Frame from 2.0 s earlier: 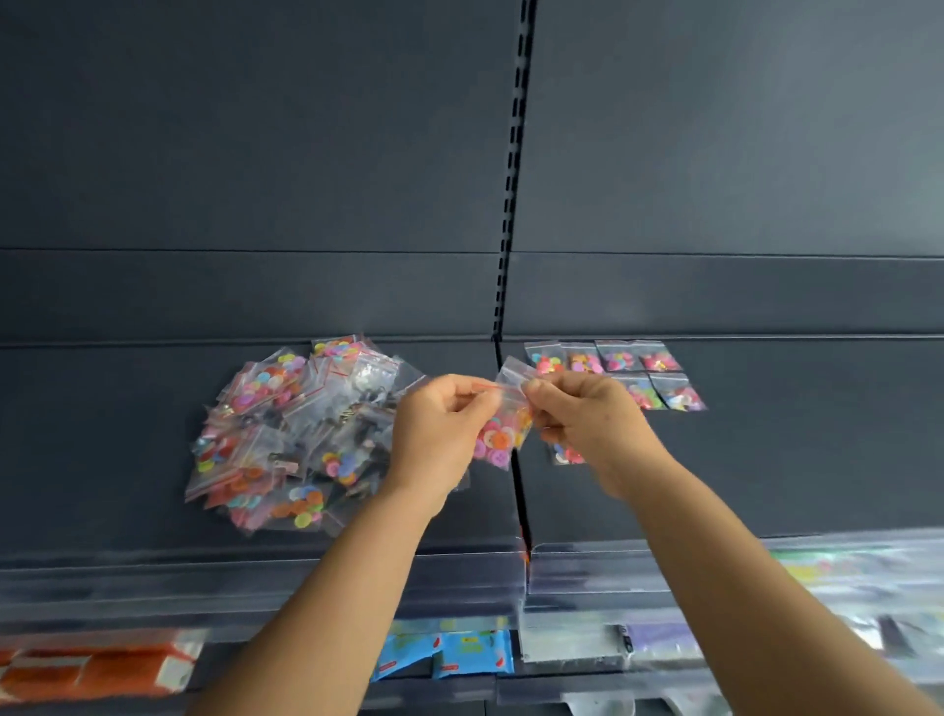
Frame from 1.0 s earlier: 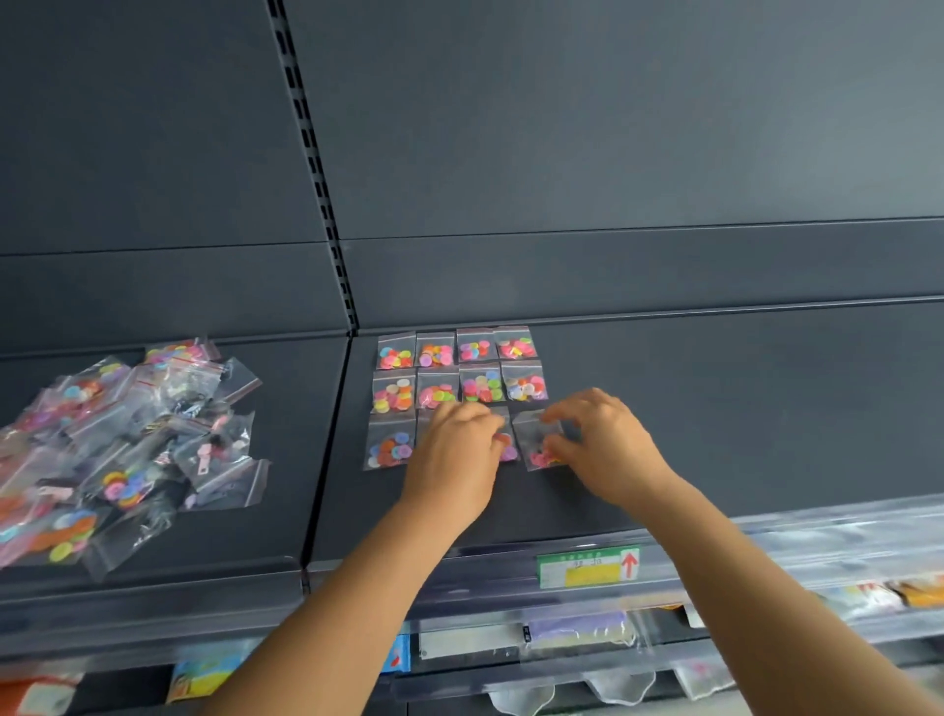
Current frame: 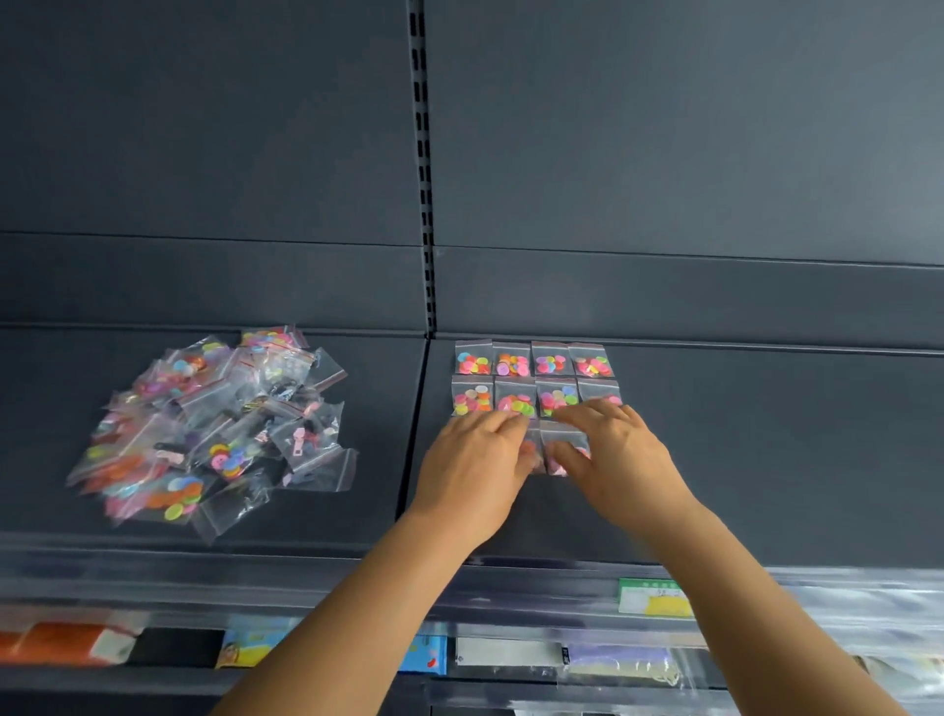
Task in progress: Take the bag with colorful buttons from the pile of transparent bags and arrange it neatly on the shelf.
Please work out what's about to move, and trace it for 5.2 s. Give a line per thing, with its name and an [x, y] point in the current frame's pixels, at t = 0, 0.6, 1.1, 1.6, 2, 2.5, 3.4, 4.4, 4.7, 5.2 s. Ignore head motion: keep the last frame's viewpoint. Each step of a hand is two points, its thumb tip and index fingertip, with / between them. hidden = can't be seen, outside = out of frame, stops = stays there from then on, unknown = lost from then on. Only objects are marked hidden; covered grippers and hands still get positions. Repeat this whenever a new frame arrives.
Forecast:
clear bag of yellow and pink buttons: [607, 449] [628, 451] stops
clear bag of multicolored buttons: [170, 499] [170, 499] [170, 499] [154, 496] [165, 510] [170, 498] [255, 439] [487, 502] [489, 496] [474, 513]
clear bag of blue, pink and yellow buttons: [229, 456] [229, 456] [229, 456] [224, 441] [233, 452] [234, 449] [305, 431] [513, 497] [513, 487] [519, 495]
left hand: [538, 442]/[530, 399] [265, 466]/[262, 414] [184, 484]/[183, 434] [169, 483]/[156, 432] [170, 491]/[187, 460] [170, 480]/[172, 475] [266, 413]/[274, 421] [482, 455]/[480, 454] [507, 480]/[493, 454] [477, 472]/[482, 465]
right hand: [548, 438]/[552, 404] [287, 465]/[291, 420] [221, 493]/[215, 467] [211, 459]/[216, 448] [217, 453]/[233, 445] [222, 449]/[231, 446] [321, 394]/[310, 417] [513, 461]/[519, 448] [521, 444]/[517, 450] [523, 457]/[518, 479]

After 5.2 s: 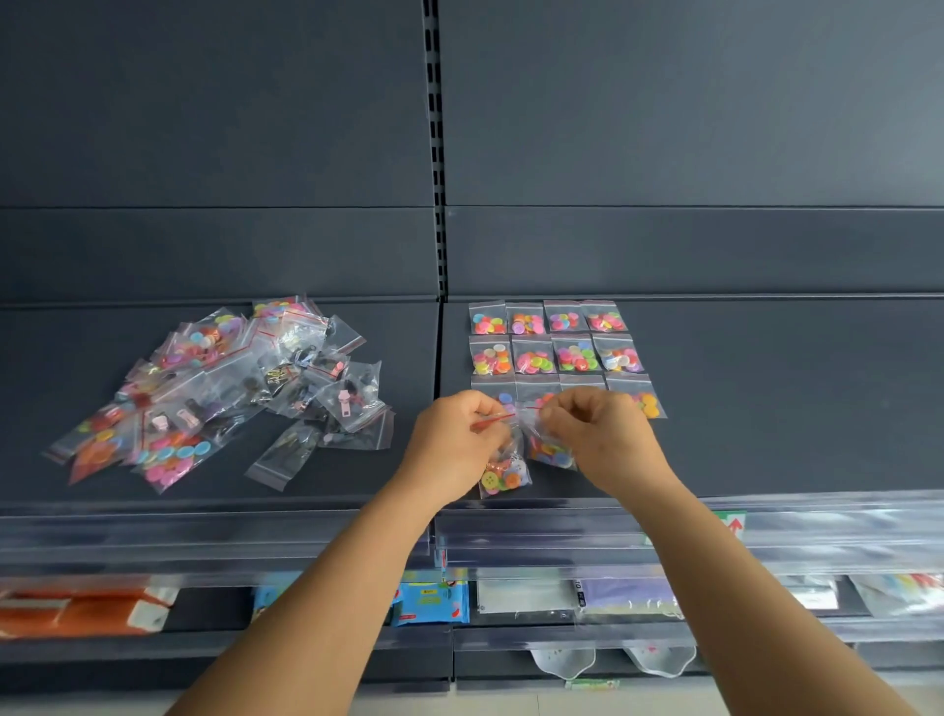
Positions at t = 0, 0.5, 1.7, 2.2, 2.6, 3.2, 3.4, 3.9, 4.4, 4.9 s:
clear bag of blue, pink and yellow buttons: [549, 440] [548, 458] hidden [554, 464] stops
clear bag of red, green and white buttons: [91, 427] [91, 427] [91, 427] [91, 427] [91, 427] [95, 416] [94, 421] [55, 392] [256, 370] [504, 360]
clear bag of orange buttons: [99, 450] [99, 450] [99, 450] [99, 450] [97, 448] [95, 444] [104, 449] [118, 402] [302, 352] [541, 367]
left hand: [503, 424]/[507, 416] [497, 420]/[491, 391] [436, 450]/[434, 399] [210, 446]/[201, 398] [124, 457]/[135, 425] [81, 429]/[74, 404] [95, 433]/[89, 431] [81, 402]/[53, 384] [259, 347]/[265, 342] [497, 339]/[497, 343]
right hand: [547, 407]/[544, 428] [554, 415]/[555, 386] [449, 442]/[448, 391] [243, 440]/[235, 397] [170, 453]/[169, 423] [103, 452]/[155, 414] [127, 446]/[156, 421] [155, 374]/[149, 357] [322, 325]/[312, 333] [512, 343]/[508, 343]

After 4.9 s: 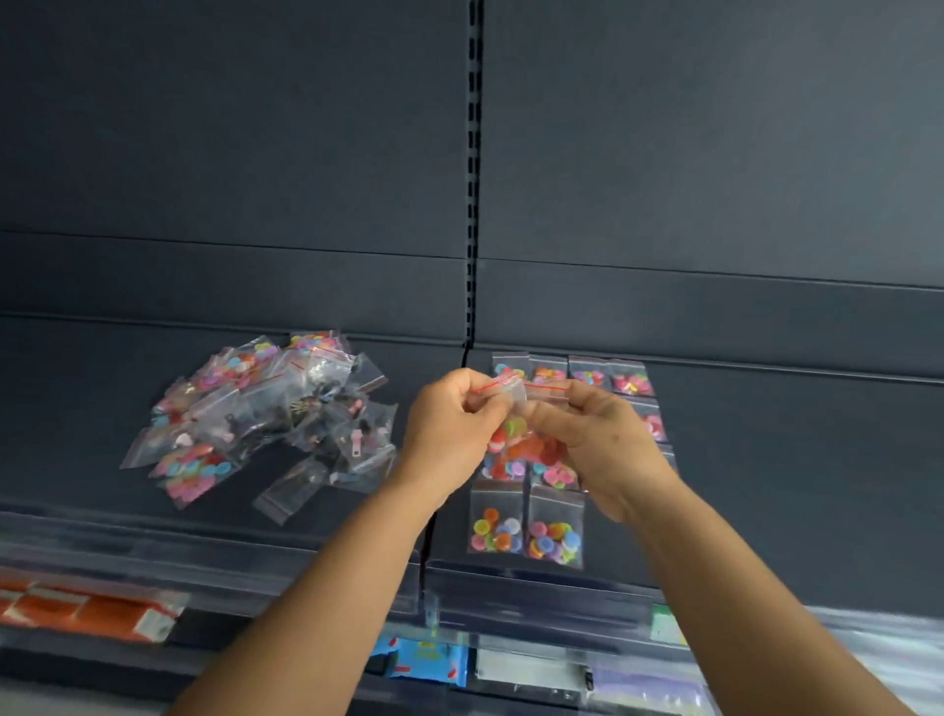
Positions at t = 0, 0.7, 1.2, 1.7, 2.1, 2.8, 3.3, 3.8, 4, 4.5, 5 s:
clear bag of red, green and white buttons: [507, 419] [616, 469] [623, 542] [622, 543] [619, 544] [601, 538] stops
clear bag of orange buttons: [543, 433] [663, 466] [673, 545] [666, 545] [661, 536] [666, 536] stops
clear bag with zipper pull: [156, 444] [156, 444] [156, 444] [156, 444] [156, 444] [156, 444] [156, 444] [173, 441] [179, 440] [184, 445] [108, 454]
left hand: [505, 396]/[505, 400] [606, 425]/[619, 430] [615, 495]/[616, 489] [610, 535]/[618, 513] [597, 528]/[597, 496] [567, 523]/[555, 476] [364, 469]/[360, 418] [184, 442]/[190, 406] [151, 447]/[171, 422] [154, 455]/[166, 427] [152, 458]/[175, 448]
right hand: [518, 403]/[516, 402] [671, 431]/[658, 448] [678, 495]/[672, 514] [663, 542]/[659, 547] [637, 537]/[622, 505] [578, 523]/[568, 485] [384, 471]/[389, 418] [236, 442]/[229, 425] [197, 453]/[186, 446] [207, 460]/[219, 445] [193, 469]/[173, 456]

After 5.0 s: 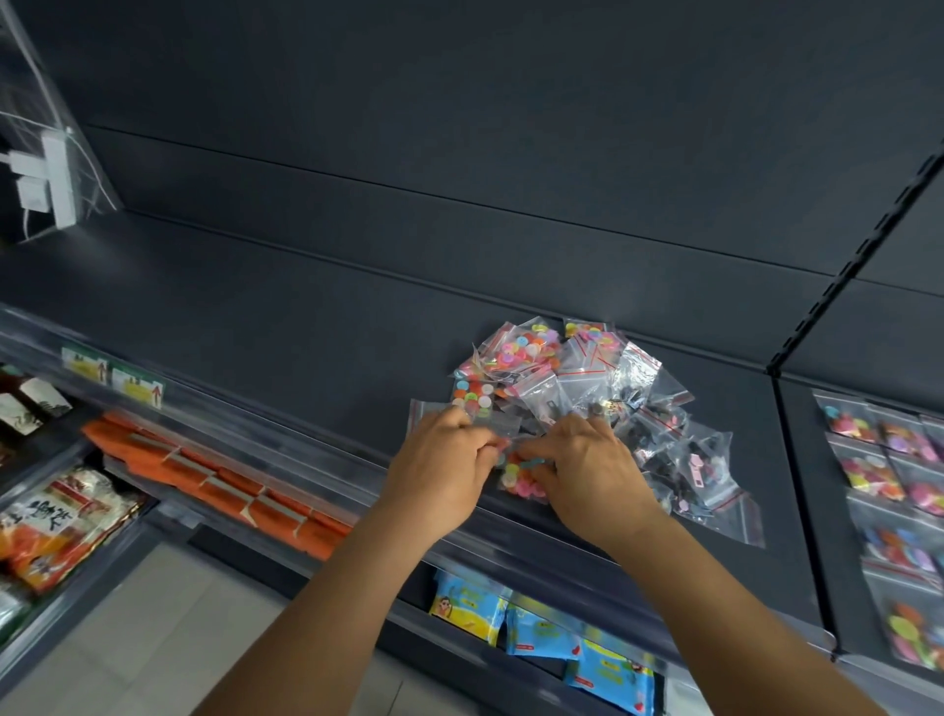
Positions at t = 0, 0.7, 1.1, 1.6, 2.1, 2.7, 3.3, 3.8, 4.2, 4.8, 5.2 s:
clear bag of pink and teal buttons: [515, 472] [514, 463] [543, 421] [658, 398] [928, 414] outside outside outside outside outside outside
clear bag of mostly pink buttons: [534, 475] [533, 479] [575, 438] [696, 432] outside outside outside outside outside outside outside
clear bag with zipper pull: [431, 418] [456, 437] stops
left hand: [496, 438]/[499, 429] [503, 452]/[505, 446] [534, 431]/[541, 430] [691, 431]/[686, 399] outside/[939, 424] outside outside outside outside outside [904, 453]/[897, 379]
right hand: [533, 459]/[506, 438] [534, 463]/[537, 447] [555, 418]/[579, 415] [699, 385]/[685, 385] outside outside outside outside outside outside [926, 457]/[924, 384]

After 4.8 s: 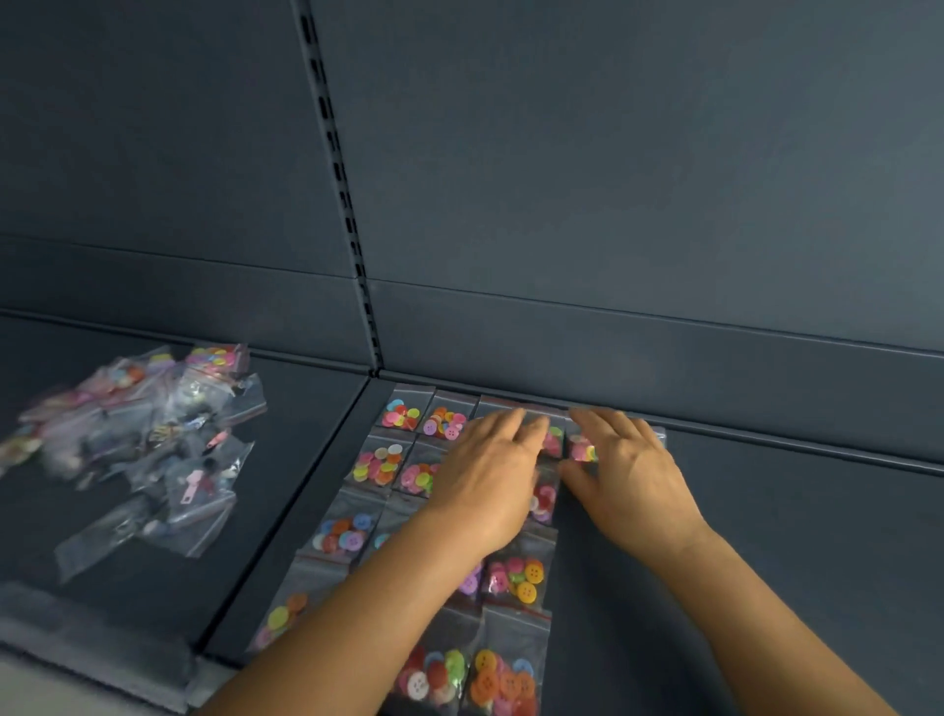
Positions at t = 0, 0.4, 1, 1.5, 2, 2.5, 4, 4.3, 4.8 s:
clear bag of pink and blue buttons: [110, 379] [110, 379] [110, 379] [97, 384] [103, 383] [77, 353] [552, 418] [597, 436] [596, 455]
clear bag of red, pink and yellow buttons: hidden hidden hidden [45, 361] [70, 369] [29, 355] [587, 441] [640, 452] [681, 487]
left hand: [530, 455]/[544, 391] [339, 443]/[336, 373] [130, 406]/[137, 355] [87, 392]/[86, 369] [103, 385]/[101, 373] [85, 357]/[69, 355] [572, 422]/[583, 393] [606, 416]/[605, 410] [581, 427]/[585, 421]
right hand: [561, 458]/[572, 403] [350, 444]/[375, 373] [169, 408]/[196, 361] [96, 372]/[121, 347] [128, 373]/[130, 366] [115, 342]/[107, 347] [612, 395]/[577, 412] [597, 454]/[603, 427] [689, 471]/[678, 468]

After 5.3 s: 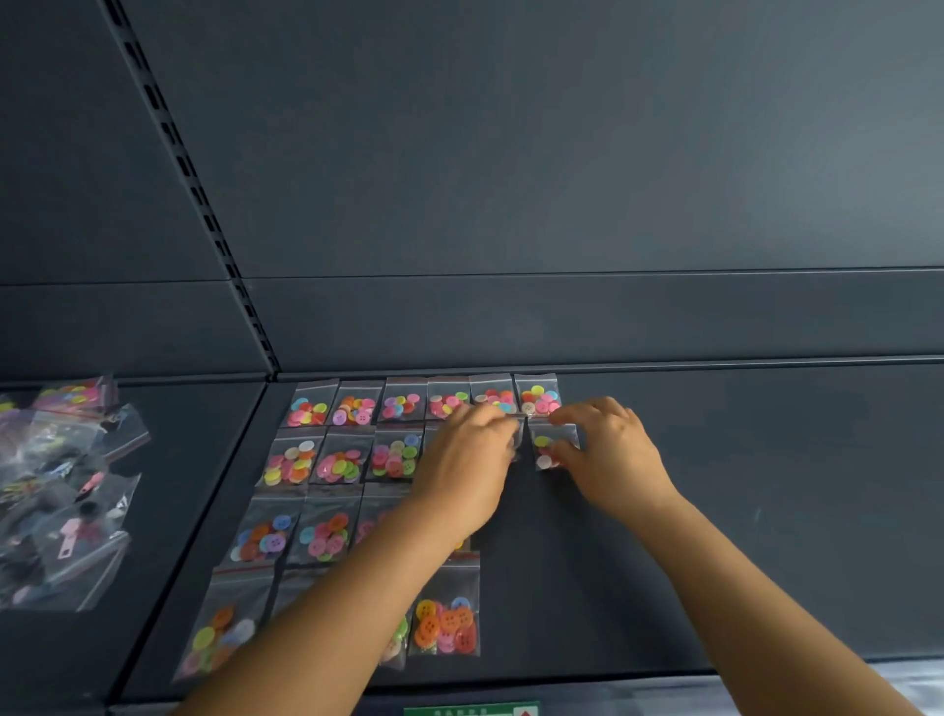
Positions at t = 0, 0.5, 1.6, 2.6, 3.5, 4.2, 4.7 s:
clear bag of pink and blue buttons: [515, 437] [514, 450] [504, 449] [467, 455] hidden hidden hidden
clear bag of red, pink and yellow buttons: [552, 446] [543, 452] [532, 457] [512, 460] hidden hidden hidden
clear bag of pastel buttons: outside outside outside outside outside [19, 423] outside
clear bag of bright mixed buttons: [74, 396] [74, 396] [74, 396] [74, 396] [59, 397] [85, 404] [54, 370]
left hand: [507, 435]/[514, 414] [517, 447]/[511, 428] [500, 458]/[505, 427] [292, 455]/[267, 386] outside outside outside
right hand: [554, 436]/[551, 409] [541, 446]/[534, 439] [537, 457]/[493, 443] [307, 460]/[321, 391] outside/[23, 381] [28, 409]/[63, 388] outside/[3, 374]

